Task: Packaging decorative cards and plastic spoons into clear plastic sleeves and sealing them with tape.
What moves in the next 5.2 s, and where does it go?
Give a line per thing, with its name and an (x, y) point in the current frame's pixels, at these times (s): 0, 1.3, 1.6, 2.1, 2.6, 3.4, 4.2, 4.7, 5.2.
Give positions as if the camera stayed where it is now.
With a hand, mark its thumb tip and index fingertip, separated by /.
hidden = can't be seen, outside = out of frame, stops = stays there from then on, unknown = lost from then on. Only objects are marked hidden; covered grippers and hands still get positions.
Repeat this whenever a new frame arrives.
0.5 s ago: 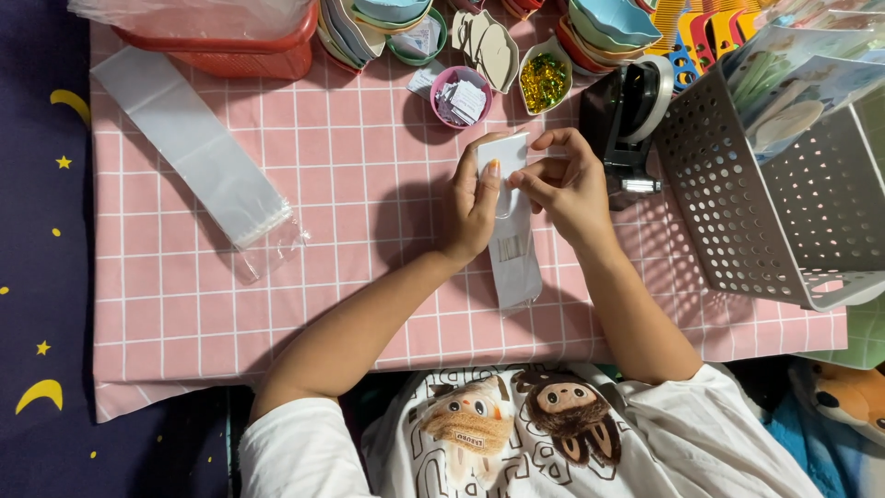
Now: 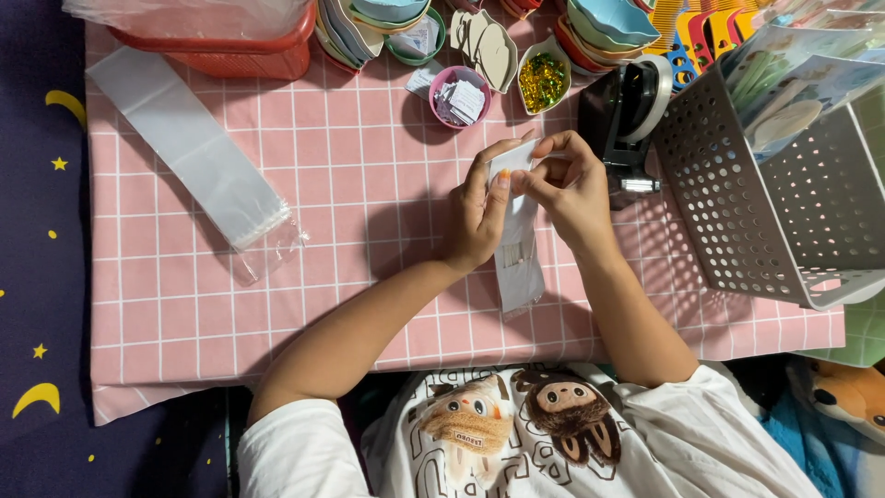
sleeved floral card with plastic cutlery: (516, 228) (514, 202) (506, 183) (707, 160) (840, 120) (801, 107) stops
left hand: (499, 177)/(512, 144) (480, 130)/(483, 120) (464, 117)/(470, 109) (492, 152)/(505, 143) (513, 186)/(518, 166) (492, 187)/(499, 167) (354, 72)/(348, 53) outside outside
right hand: (513, 171)/(532, 153) (517, 189)/(512, 158) (508, 194)/(503, 171) (695, 188)/(709, 173) (858, 141)/(875, 130) (882, 138)/(852, 159) (454, 179)/(461, 186) (456, 178)/(473, 193) (455, 179)/(472, 193)

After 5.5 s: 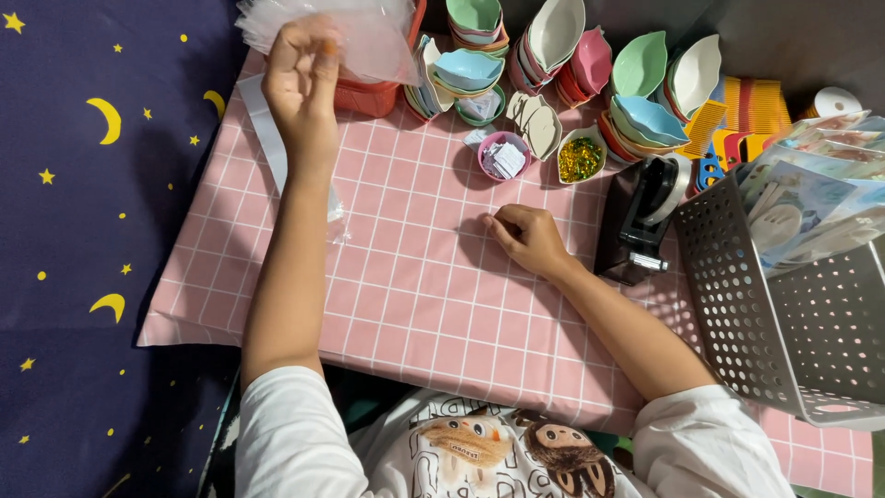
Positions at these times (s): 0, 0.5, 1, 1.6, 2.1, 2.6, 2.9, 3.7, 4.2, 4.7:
small clear plastic bag: (368, 50) (399, 102) (409, 161) (430, 209) (421, 195) (407, 182) (412, 179) (421, 20) hidden hidden
left hand: (329, 44)/(332, 50) (390, 110)/(375, 87) (397, 159)/(390, 156) (444, 245)/(439, 225) (411, 197)/(406, 181) (394, 176)/(388, 165) (389, 173)/(397, 166) (402, 185)/(407, 177) stops
right hand: (486, 219)/(496, 234) (487, 217)/(501, 237) (480, 233)/(481, 235) (470, 235)/(462, 231) (438, 188)/(429, 172) (417, 214)/(399, 192) (434, 181)/(420, 179) (431, 67)/(422, 64) (410, 47)/(401, 52) (376, 1)/outside

